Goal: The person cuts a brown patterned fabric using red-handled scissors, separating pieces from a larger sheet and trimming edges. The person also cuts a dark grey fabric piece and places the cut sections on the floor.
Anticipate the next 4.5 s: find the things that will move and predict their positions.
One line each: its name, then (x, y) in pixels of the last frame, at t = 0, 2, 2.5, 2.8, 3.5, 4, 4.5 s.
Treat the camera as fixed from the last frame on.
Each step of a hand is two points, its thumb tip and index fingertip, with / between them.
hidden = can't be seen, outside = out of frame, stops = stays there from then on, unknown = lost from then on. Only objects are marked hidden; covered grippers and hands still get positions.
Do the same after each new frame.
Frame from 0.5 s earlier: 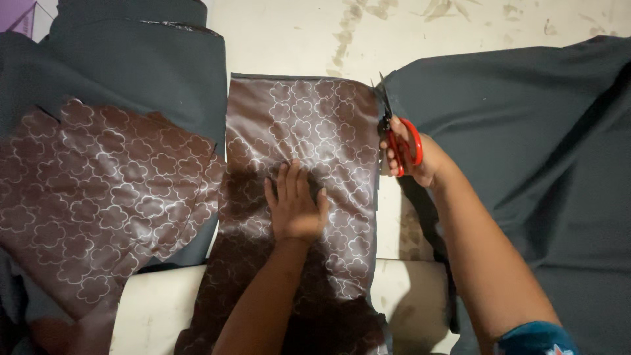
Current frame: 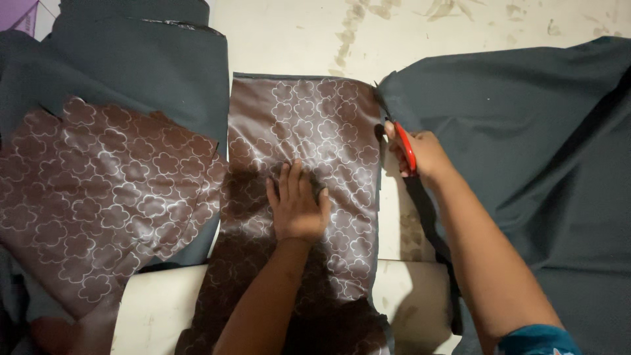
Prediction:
red-handled scissors: (394, 131) outside outside outside outside outside (444, 304)
long brown patterned fabric strip: (303, 202) (279, 194) (283, 249) (285, 238) outside (429, 330) (244, 266)
dark grey fabric sheet: (532, 158) outside hidden hidden hidden hidden hidden
left hand: (323, 190)/(302, 169) (221, 245)/(200, 229) (211, 319)/(189, 278) (224, 299)/(204, 281) outside/(288, 340) outside outside
right hand: (390, 126)/(394, 152) outside outside outside outside outside (426, 326)/(454, 304)

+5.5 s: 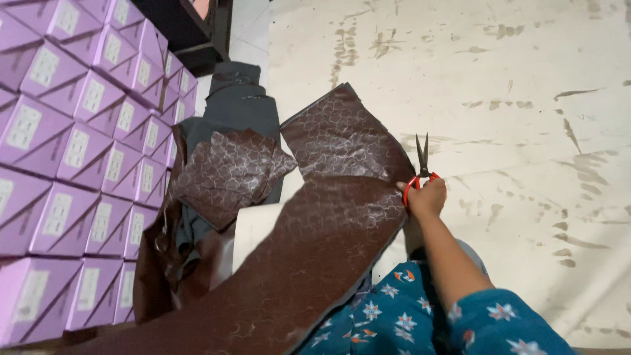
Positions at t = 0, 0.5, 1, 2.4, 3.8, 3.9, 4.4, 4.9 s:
red-handled scissors: (422, 176) outside outside (415, 257) (415, 247) (415, 247) (416, 247) (406, 230)
long brown patterned fabric strip: (325, 232) (407, 176) (522, 168) (491, 171) (475, 179) stops
left hand: (152, 284)/(163, 277) (175, 150)/(196, 155) (342, 170)/(361, 163) (384, 208)/(388, 208) (393, 220)/(397, 229) (393, 220)/(397, 228) (390, 218)/(394, 227) (386, 217)/(392, 230)
right hand: (400, 183)/(424, 188) outside outside (419, 251)/(405, 269) (416, 239)/(404, 257) (416, 239)/(404, 257) (416, 239)/(408, 258) (405, 221)/(389, 234)

